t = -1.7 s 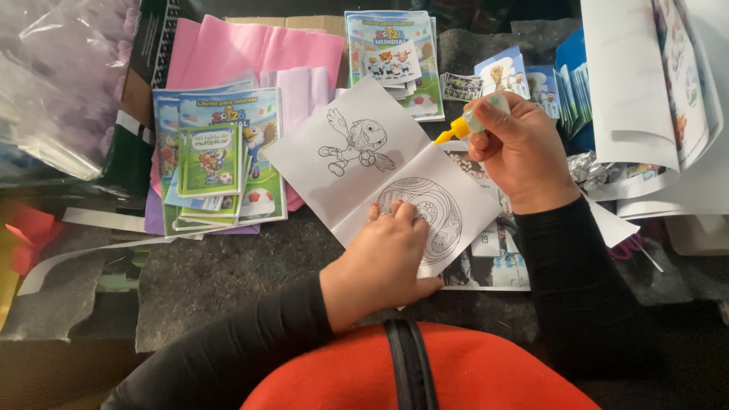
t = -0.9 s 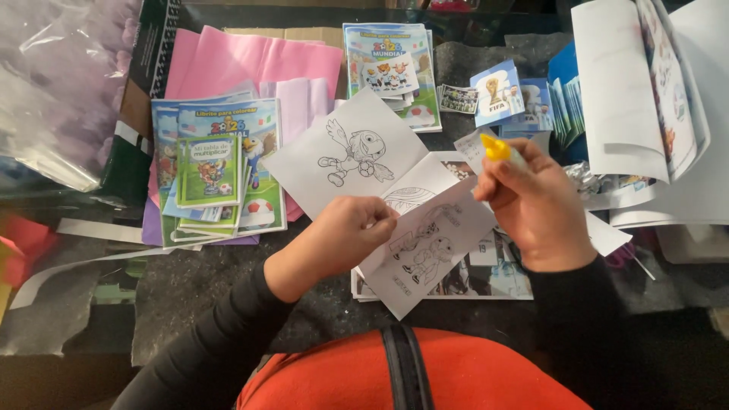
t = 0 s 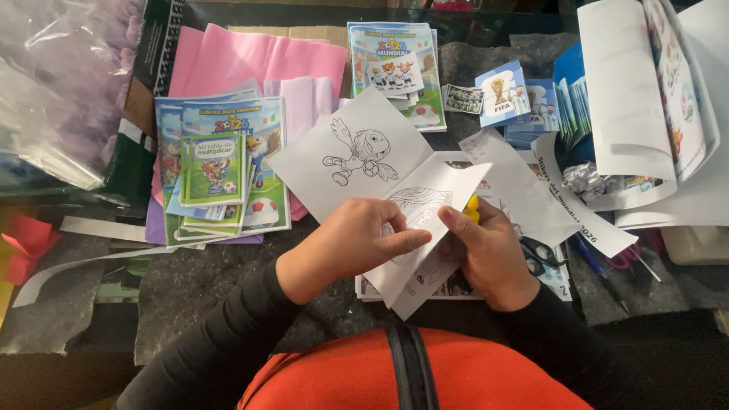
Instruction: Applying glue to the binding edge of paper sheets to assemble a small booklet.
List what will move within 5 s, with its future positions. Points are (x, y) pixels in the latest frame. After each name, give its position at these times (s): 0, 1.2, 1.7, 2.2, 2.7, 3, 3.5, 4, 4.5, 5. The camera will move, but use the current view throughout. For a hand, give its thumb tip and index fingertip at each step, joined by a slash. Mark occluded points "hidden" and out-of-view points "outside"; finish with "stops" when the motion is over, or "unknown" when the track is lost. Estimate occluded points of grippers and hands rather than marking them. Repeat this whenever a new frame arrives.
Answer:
glue bottle with yellow nozzle: (473, 214) (464, 217) (464, 218) (585, 205) (444, 242) (438, 240) (424, 235) (424, 226) (444, 193) (471, 152)
left hand: (426, 239)/(397, 241) (430, 263)/(394, 245) (412, 233)/(396, 234) (401, 218)/(392, 222) (394, 203)/(386, 205) (352, 133)/(341, 136) (359, 170)/(371, 139) (376, 265)/(379, 233) (400, 281)/(397, 242) (414, 300)/(397, 246)
right hand: (452, 209)/(440, 203) (438, 216)/(442, 215) (439, 220)/(434, 208) (536, 193)/(550, 199) (416, 257)/(437, 255) (410, 258)/(426, 257) (404, 249)/(413, 247) (403, 241)/(393, 225) (425, 195)/(414, 204) (457, 171)/(456, 142)

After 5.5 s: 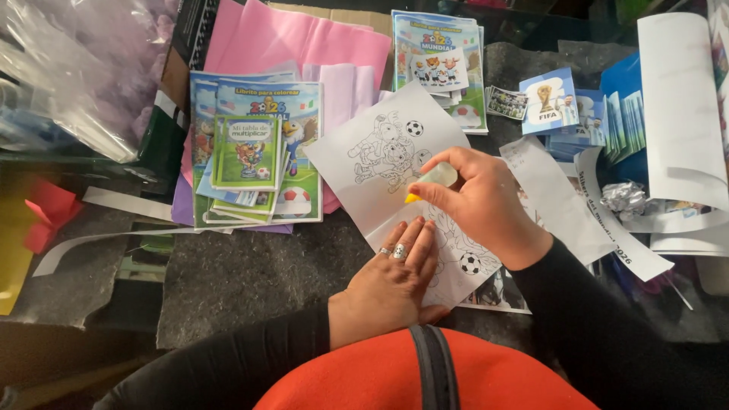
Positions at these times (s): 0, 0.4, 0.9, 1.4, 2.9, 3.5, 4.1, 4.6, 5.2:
glue bottle with yellow nozzle: (435, 180) (439, 175) (460, 157) (481, 141) (411, 194) (396, 200) (399, 197) (378, 212) (413, 190)
right hand: (413, 191)/(423, 174) (418, 176)/(442, 166) (437, 156)/(462, 153) (460, 137)/(487, 140) (393, 193)/(418, 189) (377, 199)/(397, 194) (384, 195)/(407, 188) (358, 214)/(382, 208) (392, 189)/(415, 185)

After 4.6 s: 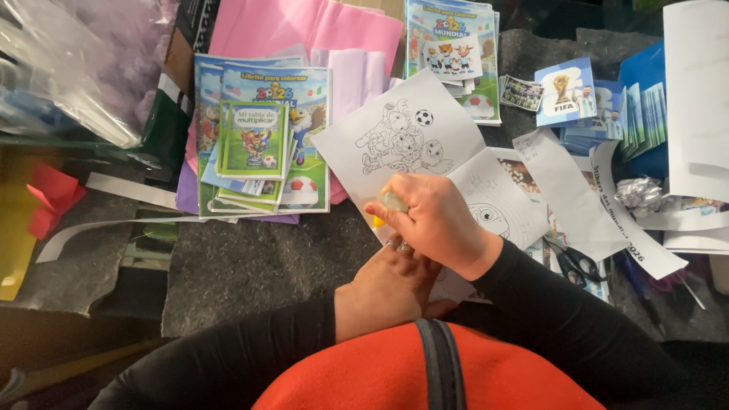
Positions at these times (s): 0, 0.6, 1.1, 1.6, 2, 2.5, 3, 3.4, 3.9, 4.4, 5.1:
glue bottle with yellow nozzle: (390, 206) (426, 185) (460, 167) (492, 142) (502, 137) (590, 121) (581, 126) (575, 136) (547, 176) (565, 175) (542, 187)
left hand: (450, 311)/(445, 245) (452, 310)/(439, 243) (450, 314)/(436, 245) (451, 313)/(437, 245) (451, 313)/(437, 245) (457, 318)/(441, 240) (469, 310)/(445, 236) (473, 305)/(444, 242) (472, 306)/(444, 246) (494, 305)/(445, 241) (501, 252)/(449, 229)
right hand: (369, 208)/(393, 202) (405, 183)/(428, 180) (442, 163)/(468, 164) (471, 140)/(498, 141) (481, 136)/(510, 137) (603, 103)/(598, 121) (592, 126)/(597, 117) (559, 137)/(559, 129) (531, 192)/(544, 170) (538, 193)/(550, 187) (508, 210)/(514, 205)

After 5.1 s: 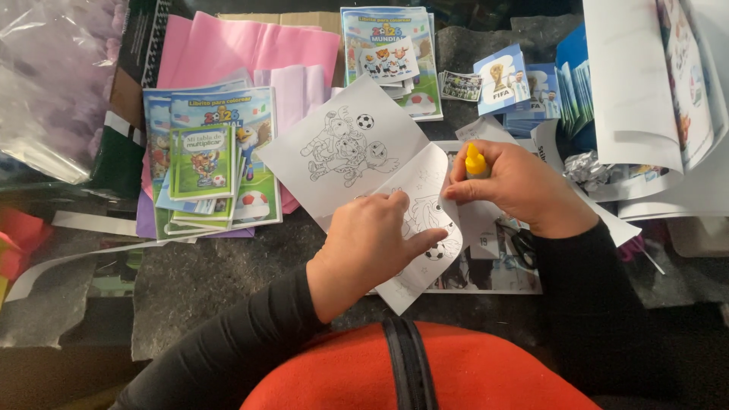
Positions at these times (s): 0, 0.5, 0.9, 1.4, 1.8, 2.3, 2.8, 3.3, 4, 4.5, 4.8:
glue bottle with yellow nozzle: (476, 166) (460, 166) (446, 186) (447, 186) (447, 189) (450, 191) (556, 150) (454, 220) stops
left hand: (443, 234)/(397, 221) (412, 218)/(390, 226) (412, 206)/(388, 225) (412, 204)/(391, 232) (415, 205)/(390, 234) (398, 209)/(388, 226) (396, 209)/(389, 215) (385, 191)/(378, 199) (333, 109)/(315, 115) (360, 199)/(371, 184) (369, 216)/(384, 188)
right hand: (449, 194)/(455, 188) (431, 187)/(442, 182) (415, 223)/(440, 205) (409, 223)/(435, 204) (413, 225)/(433, 207) (423, 228)/(414, 192) (506, 147)/(520, 154) (439, 258)/(452, 236) (438, 260)/(457, 236) (437, 260)/(451, 239) (438, 260)/(451, 238)

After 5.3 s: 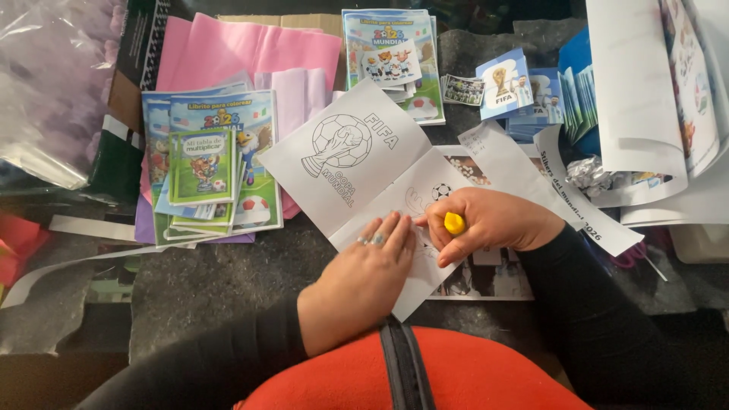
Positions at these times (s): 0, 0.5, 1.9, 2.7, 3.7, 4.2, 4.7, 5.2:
glue bottle with yellow nozzle: (454, 223) (503, 147) (401, 164) (398, 159) (439, 131) (443, 127) (443, 126) (433, 130)
left hand: (395, 266)/(406, 228) (412, 307)/(407, 238) (424, 312)/(405, 245) (421, 313)/(405, 237) (439, 282)/(409, 216) stops
right hand: (438, 264)/(456, 245) (474, 156)/(482, 160) (390, 177)/(396, 160) (383, 163)/(408, 155) (422, 132)/(447, 133) (426, 126)/(453, 131) (426, 126)/(453, 128) (417, 131)/(445, 132)

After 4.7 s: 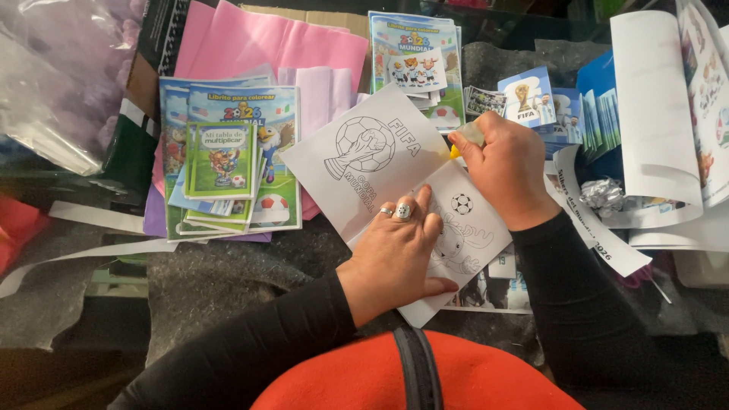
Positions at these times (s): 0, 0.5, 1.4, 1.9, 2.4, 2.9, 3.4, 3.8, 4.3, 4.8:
glue bottle with yellow nozzle: (468, 138) (458, 141) (444, 152) (454, 143) (436, 154) (422, 162) (396, 182) (379, 195) (379, 195) (359, 210)
left hand: (450, 293)/(425, 223) (450, 291)/(427, 223) (451, 287)/(426, 228) (451, 284)/(427, 227) (453, 282)/(425, 226) (452, 286)/(425, 227) (451, 281)/(428, 224) (454, 285)/(437, 236) (453, 283)/(437, 237) (448, 284)/(435, 256)
right hand: (451, 136)/(478, 141) (442, 141)/(470, 144) (426, 151)/(454, 157) (437, 140)/(463, 147) (419, 151)/(445, 153) (407, 161)/(440, 164) (381, 183)/(411, 186) (364, 194)/(387, 196) (363, 196)/(388, 196) (345, 218)/(362, 214)

